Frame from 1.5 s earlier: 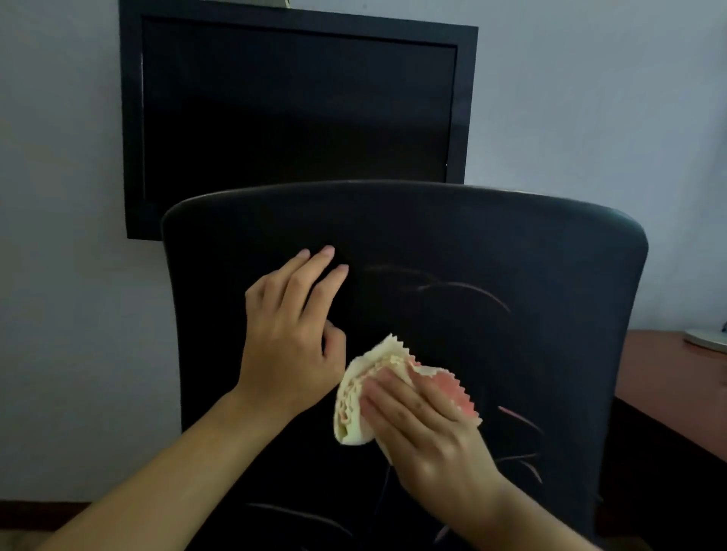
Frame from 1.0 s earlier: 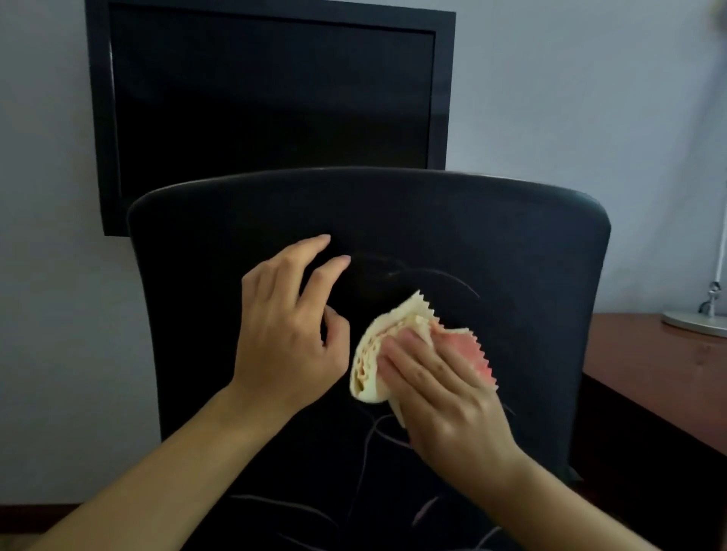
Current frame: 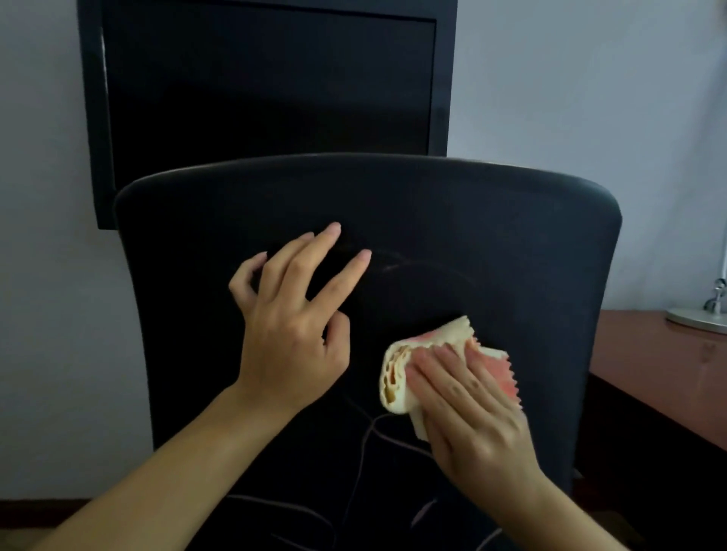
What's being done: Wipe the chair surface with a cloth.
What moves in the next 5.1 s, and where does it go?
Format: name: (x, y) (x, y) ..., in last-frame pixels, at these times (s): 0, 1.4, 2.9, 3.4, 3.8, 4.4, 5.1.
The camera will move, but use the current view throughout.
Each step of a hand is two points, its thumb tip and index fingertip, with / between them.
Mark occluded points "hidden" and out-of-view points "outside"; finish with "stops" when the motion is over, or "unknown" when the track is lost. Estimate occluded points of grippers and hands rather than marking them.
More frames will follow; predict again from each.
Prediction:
cream and pink cloth with zigzag edges: (445, 373) (364, 239) (390, 250) (383, 246) (367, 360) (405, 439) (496, 382)
left hand: (322, 298)/(352, 247) (284, 327)/(304, 276) (285, 335)/(305, 283) (285, 343)/(308, 290) (281, 339)/(299, 313) (301, 350)/(317, 311) (360, 396)/(396, 350)
right hand: (424, 385)/(412, 361) (343, 271)/(329, 259) (373, 280)/(359, 263) (367, 274)/(352, 260) (343, 394)/(327, 372) (387, 465)/(368, 440) (483, 402)/(466, 371)

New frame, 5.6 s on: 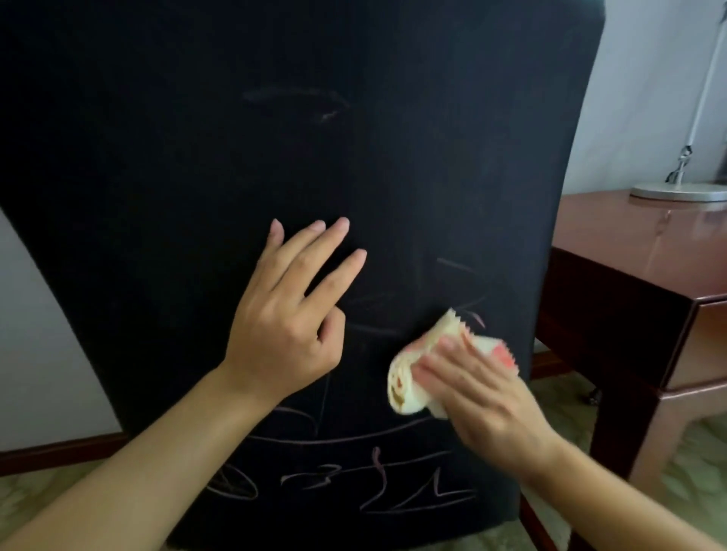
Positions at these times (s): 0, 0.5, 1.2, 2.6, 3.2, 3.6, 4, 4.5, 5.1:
cream and pink cloth with zigzag edges: (448, 366) (443, 391) (470, 334) (385, 397) (383, 272) (352, 374) (353, 311) (355, 240) (347, 332)
left hand: (311, 286)/(347, 246) (313, 274)/(349, 251) (337, 279)/(370, 259) (311, 280)/(333, 299) (287, 278)/(298, 290) (273, 262)/(286, 275) (270, 260)/(282, 275) (262, 237)/(279, 248) (252, 225)/(269, 237)
right hand: (442, 378)/(420, 354) (438, 407)/(413, 389) (480, 325)/(479, 314) (392, 375)/(393, 379) (387, 257)/(394, 259) (355, 356)/(346, 358) (352, 289)/(345, 296) (338, 229)/(345, 237) (322, 316)/(336, 320)

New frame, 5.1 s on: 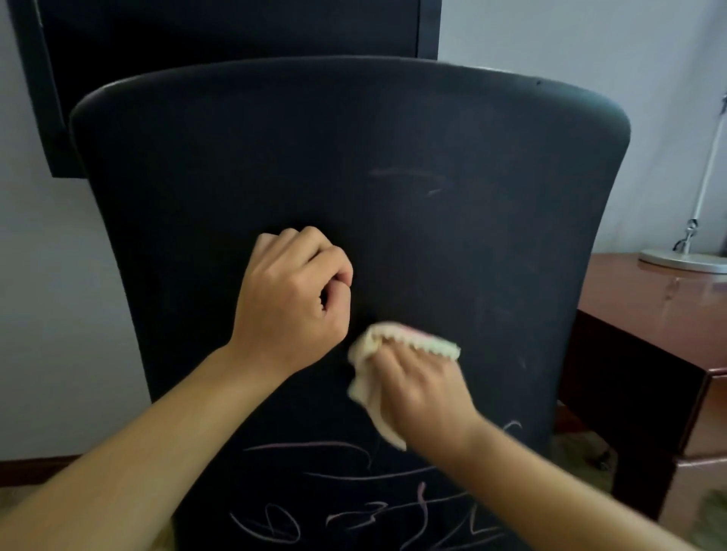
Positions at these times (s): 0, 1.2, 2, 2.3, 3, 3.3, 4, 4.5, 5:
cream and pink cloth with zigzag edges: (390, 373) (361, 330) (302, 168) (350, 311) (428, 209) (474, 158) (431, 275) (462, 202) (398, 214)
left hand: (320, 271)/(333, 282) (280, 275)/(290, 272) (255, 283)/(264, 279) (289, 274)/(297, 272) (355, 261)/(361, 263) (365, 264)/(372, 271) (363, 259)/(370, 270) (334, 254)/(347, 258) (331, 265)/(340, 273)
right hand: (370, 356)/(378, 360) (363, 316)/(349, 309) (291, 143)/(295, 142) (342, 293)/(340, 289) (442, 196)/(432, 189) (487, 148)/(471, 132) (439, 263)/(433, 263) (481, 184)/(479, 173) (404, 197)/(401, 192)

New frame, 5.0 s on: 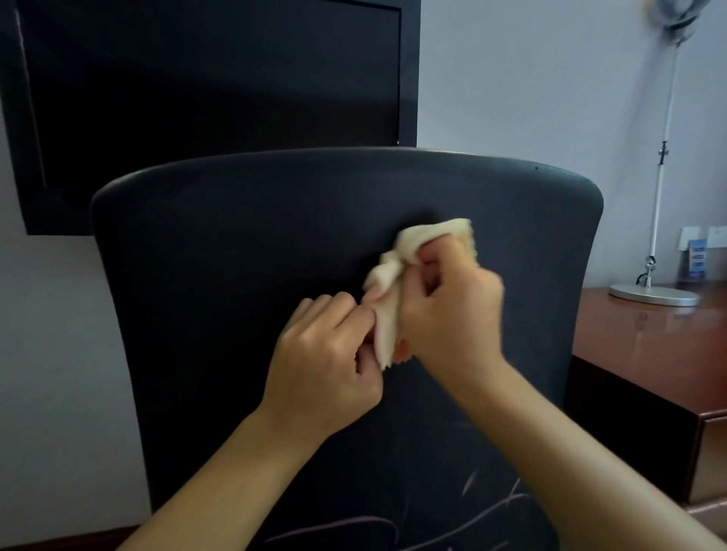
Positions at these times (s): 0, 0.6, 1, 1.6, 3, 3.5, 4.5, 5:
cream and pink cloth with zigzag edges: (409, 284) (440, 284) (476, 265) (464, 272) (505, 335) (519, 370) (524, 330) (524, 354)
left hand: (345, 336)/(355, 343) (377, 299)/(377, 290) (452, 154)/(401, 166) (483, 164)/(404, 172) (430, 219)/(436, 181) (471, 367)/(492, 349) (491, 348)/(509, 318) (481, 347)/(501, 315)
right hand: (413, 266)/(412, 264) (443, 263)/(448, 267) (484, 233)/(487, 240) (489, 246)/(500, 257) (515, 313)/(513, 318) (528, 350)/(534, 358) (521, 314)/(525, 319) (532, 333)/(543, 342)

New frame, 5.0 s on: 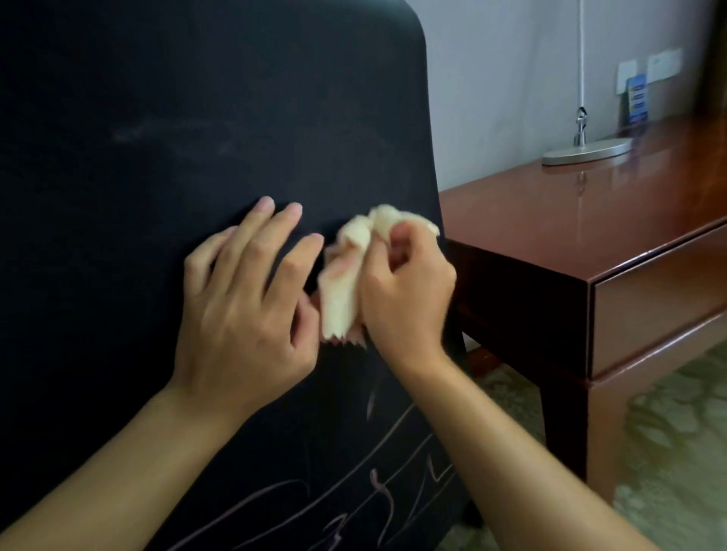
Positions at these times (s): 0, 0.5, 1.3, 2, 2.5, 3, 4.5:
cream and pink cloth with zigzag edges: (366, 267) (376, 350) (374, 287) (421, 353) (405, 359) (365, 384) (340, 322)
left hand: (287, 277)/(300, 226) (270, 286)/(278, 233) (289, 365)/(310, 331) (295, 354)/(309, 329) (263, 369)/(281, 347) (208, 398)/(228, 373) (215, 392)/(235, 365)
right hand: (376, 238)/(379, 246) (395, 323)/(399, 335) (392, 259)/(392, 262) (435, 342)/(437, 342) (424, 335)/(428, 348) (386, 357)/(391, 374) (365, 287)/(362, 302)

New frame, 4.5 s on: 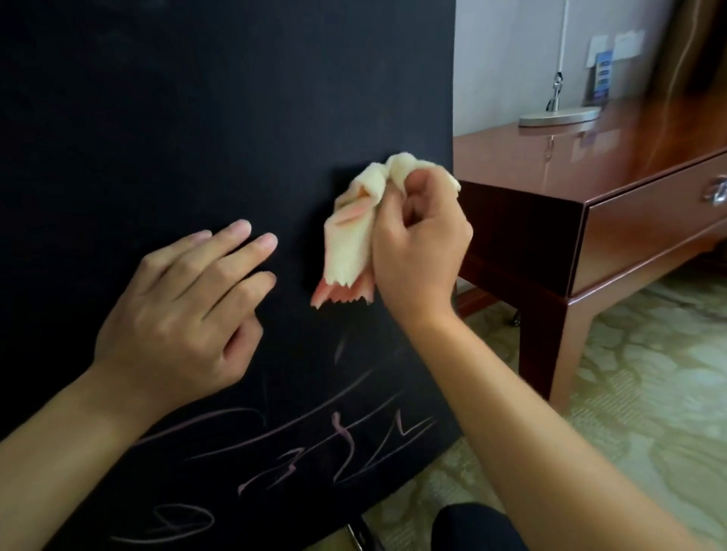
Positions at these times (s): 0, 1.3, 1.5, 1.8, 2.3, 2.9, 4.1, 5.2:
cream and pink cloth with zigzag edges: (369, 224) (402, 331) (385, 350) (338, 269) (313, 245) (329, 246) (272, 297) (332, 360)
left hand: (242, 288)/(262, 262) (265, 285)/(282, 272) (265, 285)/(281, 276) (262, 284)/(273, 279) (257, 278)/(254, 257) (267, 283)/(267, 270) (90, 266)/(73, 210) (134, 284)/(152, 263)
right hand: (394, 192)/(395, 202) (409, 316)/(415, 322) (393, 327)/(398, 337) (339, 248)/(343, 264) (315, 209)/(308, 225) (327, 218)/(323, 226) (290, 268)/(286, 286) (355, 329)/(353, 345)

